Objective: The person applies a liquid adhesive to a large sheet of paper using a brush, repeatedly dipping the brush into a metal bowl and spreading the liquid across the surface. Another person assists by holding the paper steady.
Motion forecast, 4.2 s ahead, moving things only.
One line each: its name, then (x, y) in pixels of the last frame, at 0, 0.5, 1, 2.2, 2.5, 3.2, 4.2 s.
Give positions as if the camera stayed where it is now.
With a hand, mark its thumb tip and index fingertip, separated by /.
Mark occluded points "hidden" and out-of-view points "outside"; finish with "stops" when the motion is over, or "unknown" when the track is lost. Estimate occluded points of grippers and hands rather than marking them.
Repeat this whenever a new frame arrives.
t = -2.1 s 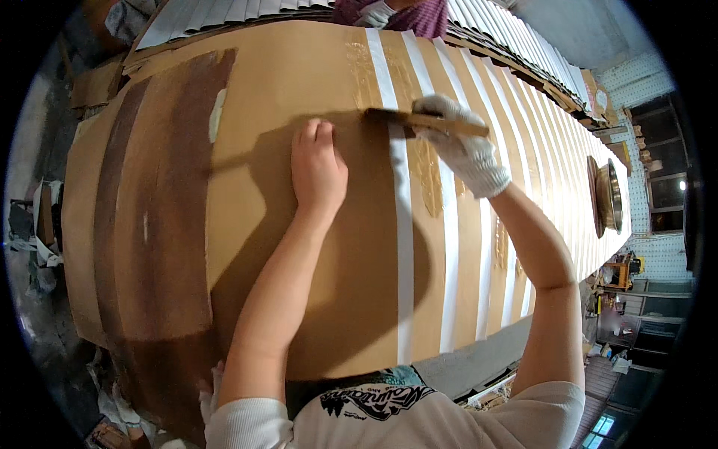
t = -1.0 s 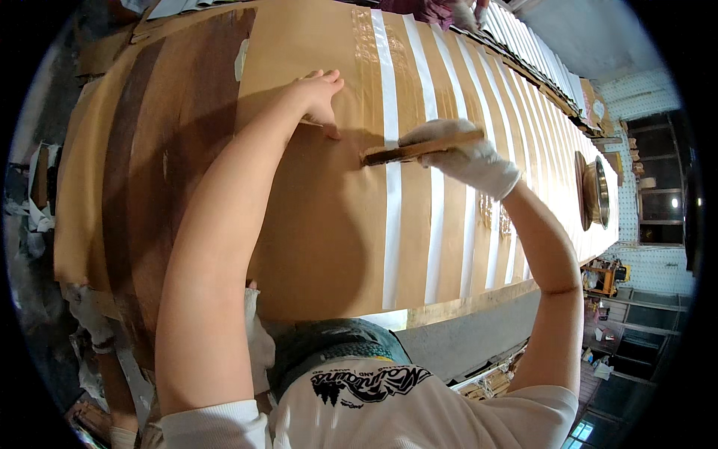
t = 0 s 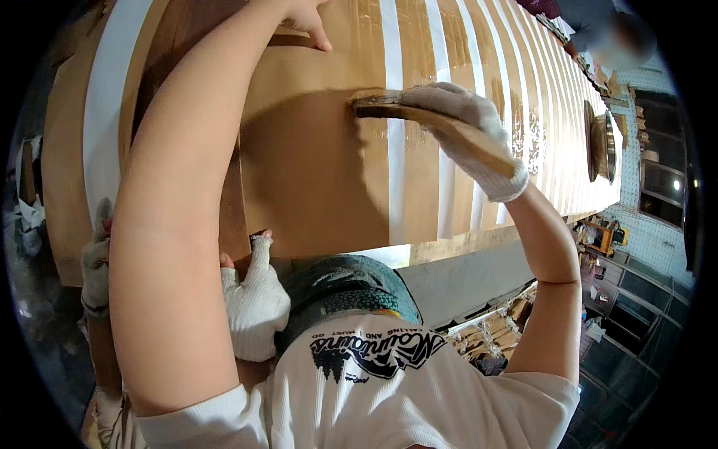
wide wooden-handled brush: (421, 118) (420, 207) (396, 200) (419, 30) outside outside outside
left hand: (308, 53)/outside (310, 47)/(305, 3) (293, 37)/(286, 20) (295, 80)/(298, 48) (305, 118)/(311, 79) (314, 138)/(319, 93) (293, 142)/(295, 99)
right hand: (417, 124)/(404, 104) (405, 215)/(387, 198) (378, 207)/(369, 186) (428, 41)/(427, 29) outside outside outside

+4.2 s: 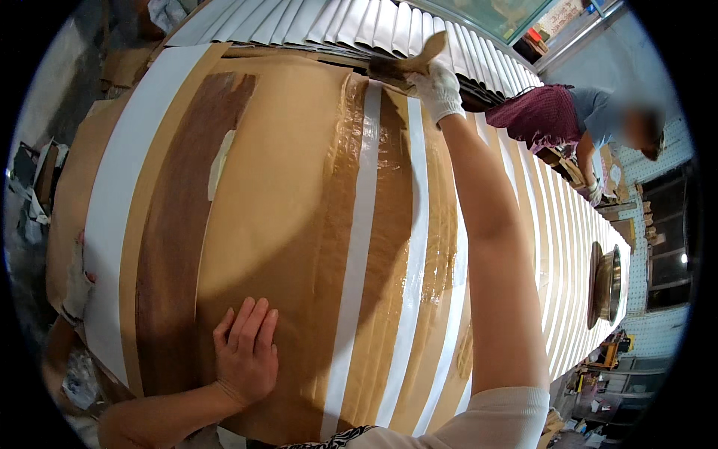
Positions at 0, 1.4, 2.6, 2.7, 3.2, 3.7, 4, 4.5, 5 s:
wide wooden-handled brush: (404, 66) (395, 74) (379, 396) (379, 431) (372, 412) (382, 419) (390, 441) outside (363, 439)
left hand: (268, 346)/(272, 311) (259, 344)/(264, 310) (257, 361)/(256, 339) (263, 361)/(263, 341) (273, 341)/(276, 325) (259, 332)/(262, 320) (257, 360)/(257, 352) (273, 419)/(261, 406) (276, 419)/(266, 408)
right hand: (413, 77)/(425, 64) (395, 85)/(403, 75) (385, 392)/(380, 374) (384, 426)/(374, 416) (370, 417)/(369, 405) (381, 425)/(378, 413) (377, 440)/(372, 431) outside/(354, 442) (356, 445)/(353, 436)

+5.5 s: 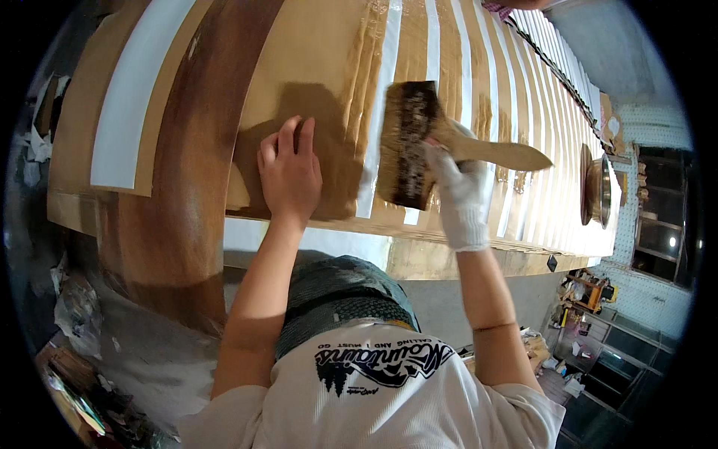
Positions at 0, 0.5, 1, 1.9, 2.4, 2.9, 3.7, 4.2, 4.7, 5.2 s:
wide wooden-handled brush: (438, 144) (509, 97) (524, 50) outside outside outside outside outside outside outside
left hand: (308, 148)/(310, 121) (325, 136)/(326, 105) (348, 120)/(343, 79) (356, 111)/(345, 69) (350, 118)/(340, 69) (351, 123)/(338, 77) (371, 97)/(352, 67) (371, 99)/(349, 70) (379, 91)/(353, 65) (364, 102)/(346, 68)
right hand: (429, 147)/(442, 122) (490, 90)/(501, 75) (513, 43)/(521, 34) outside outside outside outside outside outside outside

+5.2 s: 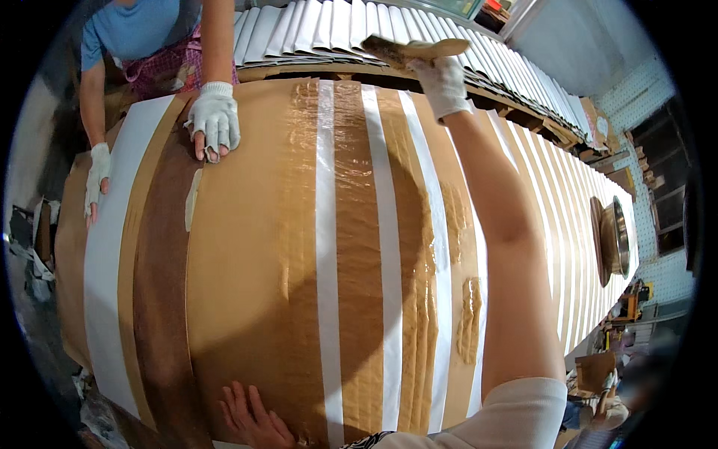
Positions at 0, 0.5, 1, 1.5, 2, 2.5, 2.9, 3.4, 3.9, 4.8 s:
wide wooden-handled brush: (409, 52) (325, 98) (439, 104) (451, 152) (455, 250) (484, 330) (476, 351) (470, 364) (461, 369) outside
left hand: (274, 409)/(251, 383) (270, 412)/(250, 386) (270, 419)/(249, 394) (271, 427)/(250, 402) (276, 431)/(254, 411) (283, 425)/(265, 407) (280, 408)/(262, 389) (274, 394)/(260, 376) (249, 385)/(236, 366) (230, 385)/(224, 374)
right hand: (402, 62)/(408, 50) (326, 84)/(338, 83) (431, 98)/(441, 99) (445, 145)/(454, 141) (466, 245)/(474, 223) (480, 329)/(493, 307) (472, 351)/(489, 331) (464, 365)/(482, 348) (454, 371)/(468, 354) outside/(400, 444)

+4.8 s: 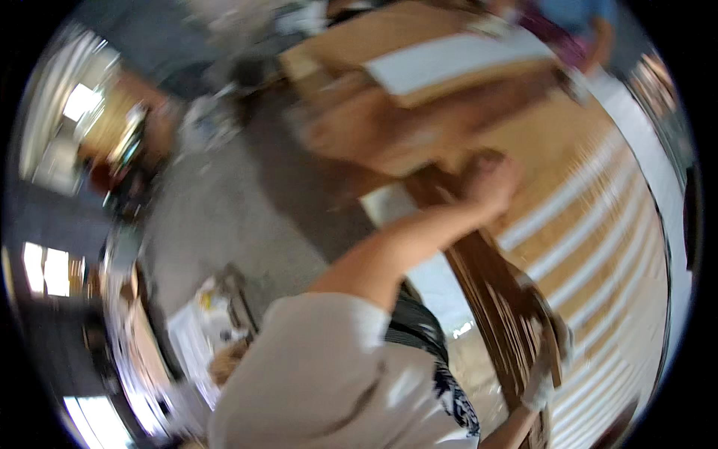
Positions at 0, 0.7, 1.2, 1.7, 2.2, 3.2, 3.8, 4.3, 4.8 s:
wide wooden-handled brush: (544, 320) (566, 296) (547, 275) (573, 282) (499, 248) (576, 299) (546, 214) (585, 234) (612, 216)
left hand: (502, 173)/(502, 166) (171, 213)/(169, 211) (381, 78)/(385, 63) (488, 169)/(495, 165) (491, 181)/(505, 178) (484, 176)/(499, 170) (485, 178)/(501, 171) (488, 178)/(506, 169) (498, 176)/(509, 166)
right hand: (547, 325)/(552, 313) (540, 249)/(547, 238) (548, 283)/(555, 268) (561, 278)/(571, 270) (505, 252)/(511, 238) (567, 298)/(578, 291) (539, 207)/(556, 196) (579, 223)/(591, 217) (610, 208)/(615, 203)

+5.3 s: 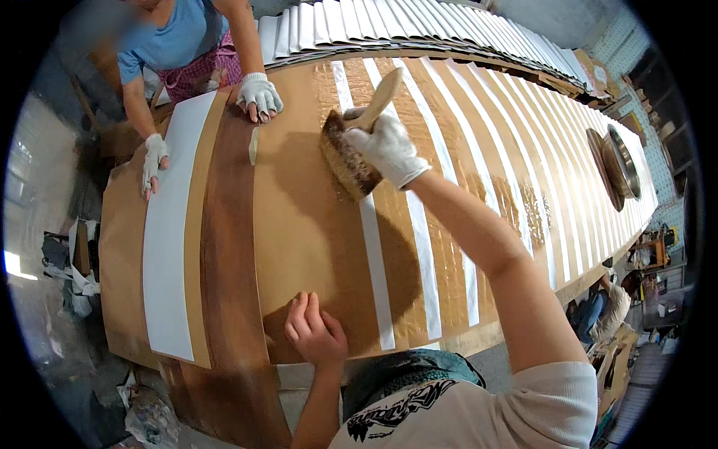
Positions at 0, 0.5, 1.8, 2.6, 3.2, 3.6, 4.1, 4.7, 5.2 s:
wide wooden-handled brush: (357, 140) (361, 83) (364, 81) (376, 128) (396, 213) (462, 238) (469, 280) (516, 273) (566, 265)
left hand: (326, 313)/(314, 294) (329, 305)/(314, 284) (326, 300)/(311, 284) (322, 314)/(309, 298) (322, 321)/(310, 309) (328, 317)/(318, 305) (330, 306)/(326, 292) (351, 299)/(346, 283) (362, 319)/(358, 301)
right hand: (361, 129)/(365, 120) (360, 74)/(367, 73) (365, 72)/(369, 73) (371, 119)/(378, 114) (388, 211)/(395, 198) (454, 233)/(459, 215) (463, 274)/(470, 256) (508, 269)/(517, 251) (566, 265)/(569, 247)

